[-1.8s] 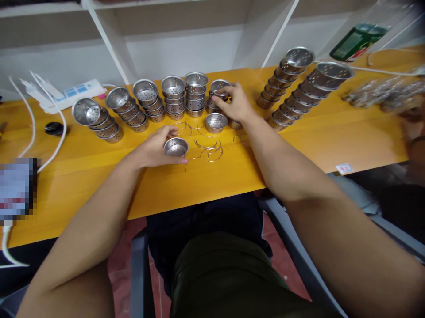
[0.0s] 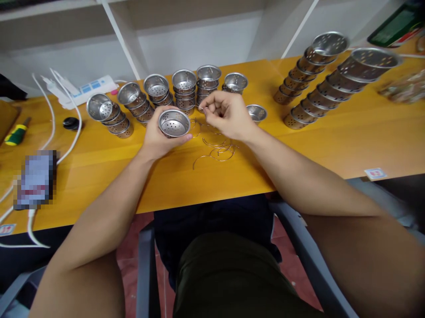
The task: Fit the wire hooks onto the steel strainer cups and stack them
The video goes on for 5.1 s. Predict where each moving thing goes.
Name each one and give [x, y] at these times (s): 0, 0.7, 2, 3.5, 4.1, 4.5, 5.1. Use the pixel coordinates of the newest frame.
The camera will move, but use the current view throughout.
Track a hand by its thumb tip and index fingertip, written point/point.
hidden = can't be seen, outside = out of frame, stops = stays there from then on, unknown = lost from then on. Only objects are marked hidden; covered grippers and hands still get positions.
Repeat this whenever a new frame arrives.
steel strainer cup: [174, 125] [184, 123] [185, 127] [180, 121] [239, 68] stops
steel strainer cup: [228, 118] [228, 118] [228, 118] [228, 118] [228, 118] [228, 118] [219, 106]
curved wire hook: [197, 109] [194, 113] [195, 127] [186, 121] hidden hidden hidden
left hand: [193, 138]/[177, 109] [204, 139]/[187, 104] [198, 142]/[190, 117] [199, 138]/[182, 105] [193, 138]/[180, 110] [194, 139]/[181, 111] [198, 145]/[187, 114]
right hand: [190, 113]/[197, 111] [186, 119]/[187, 115] [190, 137]/[195, 129] [181, 142]/[178, 125] [228, 83]/[238, 66] [223, 83]/[235, 62] [217, 123]/[218, 123]

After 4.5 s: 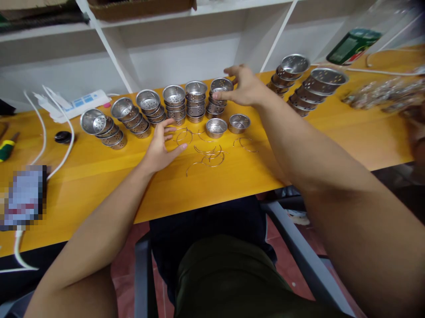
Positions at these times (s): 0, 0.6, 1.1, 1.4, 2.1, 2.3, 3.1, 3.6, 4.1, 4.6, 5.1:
steel strainer cup: [216, 128] [208, 119] [175, 136] [175, 137] [174, 136] [173, 133] [172, 133] [174, 137] [175, 138] [177, 139] [172, 138]
curved wire hook: hidden hidden [203, 149] [201, 149] [201, 127] [201, 123] [198, 120] [181, 128] [184, 127] [182, 130] [181, 138]
left hand: [187, 148]/[173, 123] [190, 153]/[180, 125] [189, 147]/[173, 125] [190, 148]/[173, 125] [189, 150]/[171, 124] [186, 148]/[171, 120] [188, 150]/[169, 127] [189, 152]/[167, 130] stops
right hand: [211, 96]/[220, 78] [207, 133]/[209, 133] [211, 150]/[210, 153] [207, 151]/[205, 157] [205, 135]/[205, 128] [203, 132]/[204, 124] [198, 127]/[199, 126] [182, 128]/[179, 129] [183, 129]/[179, 130] [181, 133]/[175, 131] [178, 141]/[180, 140]

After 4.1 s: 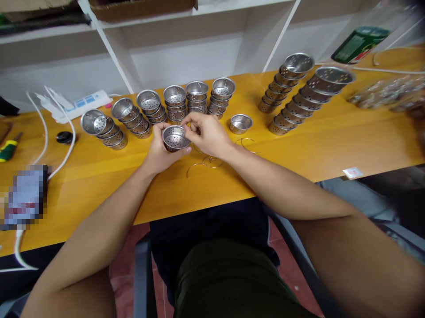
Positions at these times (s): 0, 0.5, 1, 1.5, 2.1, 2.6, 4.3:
steel strainer cup: [175, 138] [177, 139] [172, 138] [176, 140] [173, 137] [170, 136] [237, 108]
curved wire hook: [184, 127] [182, 130] [181, 138] [183, 141] [183, 133] [174, 136] hidden
left hand: [190, 153]/[170, 130] [192, 153]/[171, 130] [189, 150]/[170, 132] [191, 155]/[172, 132] [189, 151]/[168, 129] [187, 150]/[165, 128] [189, 152]/[178, 126]
right hand: [183, 129]/[179, 130] [181, 133]/[175, 131] [177, 141]/[179, 140] [178, 150]/[185, 140] [182, 136]/[181, 132] [177, 148]/[171, 142] [235, 131]/[237, 120]

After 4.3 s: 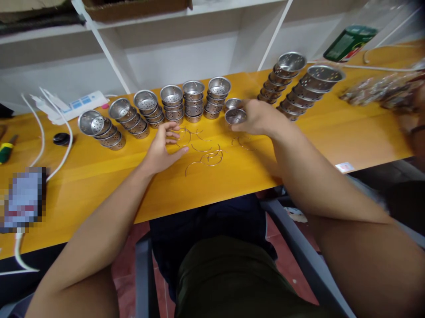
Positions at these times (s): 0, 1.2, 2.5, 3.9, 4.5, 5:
steel strainer cup: [235, 117] [174, 135] [170, 129] [172, 135] stops
curved wire hook: hidden [214, 138] [180, 116] [181, 125] [180, 137] [177, 138]
left hand: [187, 151]/[176, 125] [189, 151]/[168, 118] [189, 147]/[167, 117] [192, 151]/[171, 124] stops
right hand: [232, 128]/[233, 118] [219, 140]/[220, 138] [174, 118]/[177, 117] [177, 131]/[173, 121] [178, 145]/[182, 135] [173, 148]/[180, 138]

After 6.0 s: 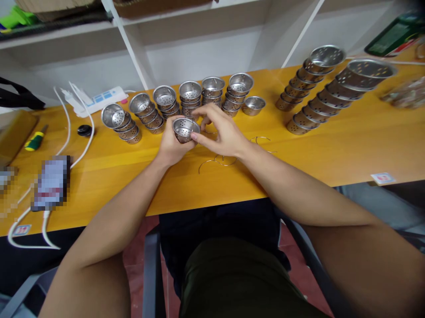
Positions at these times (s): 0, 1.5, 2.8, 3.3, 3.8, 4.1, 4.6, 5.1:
steel strainer cup: [186, 130] [259, 96] stops
stack of steel strainer cups: [309, 77] [309, 77] hidden [305, 67] [274, 67] [202, 123] [190, 133] [187, 131]
steel strainer cup: hidden hidden hidden hidden hidden [212, 112] [249, 89] [234, 118]
steel strainer cup: hidden hidden hidden hidden hidden hidden [239, 96] [237, 107]
steel strainer cup: hidden hidden hidden hidden hidden hidden [230, 102] [230, 113]
left hand: [200, 141]/[182, 119] [199, 145]/[186, 120] [196, 144]/[189, 122] [196, 144]/[190, 122] [204, 151]/[192, 120] [204, 150]/[192, 123] [204, 145]/[194, 124] [200, 142]/[188, 122]
right hand: [190, 138]/[186, 119] [246, 102]/[249, 101] unknown

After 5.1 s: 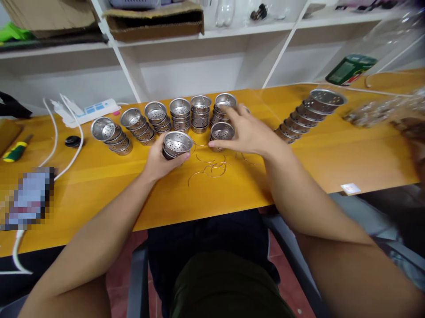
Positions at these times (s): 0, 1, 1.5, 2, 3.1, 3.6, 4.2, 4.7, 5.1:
stack of steel strainer cups: [177, 146] [262, 106] [260, 110] stops
steel strainer cup: [222, 133] [222, 131] [222, 131] [201, 139] [228, 136] stops
steel strainer cup: [224, 123] [220, 141] [220, 141] [190, 147] [191, 149] [191, 150] [212, 147] stops
steel strainer cup: [218, 129] [218, 147] [218, 147] [183, 153] [179, 154] [177, 155] [172, 144] [173, 140] [175, 141]
left hand: [190, 155]/[179, 135] [191, 159]/[185, 134] [191, 158]/[185, 134] [200, 171]/[188, 134] unknown
right hand: [206, 146]/[212, 105] [229, 97]/[241, 99] [258, 90]/[277, 68] [190, 146]/[189, 128] [217, 147]/[215, 132] [197, 163]/[181, 138] [213, 158]/[205, 147] [215, 157]/[210, 161] [206, 161]/[200, 166]

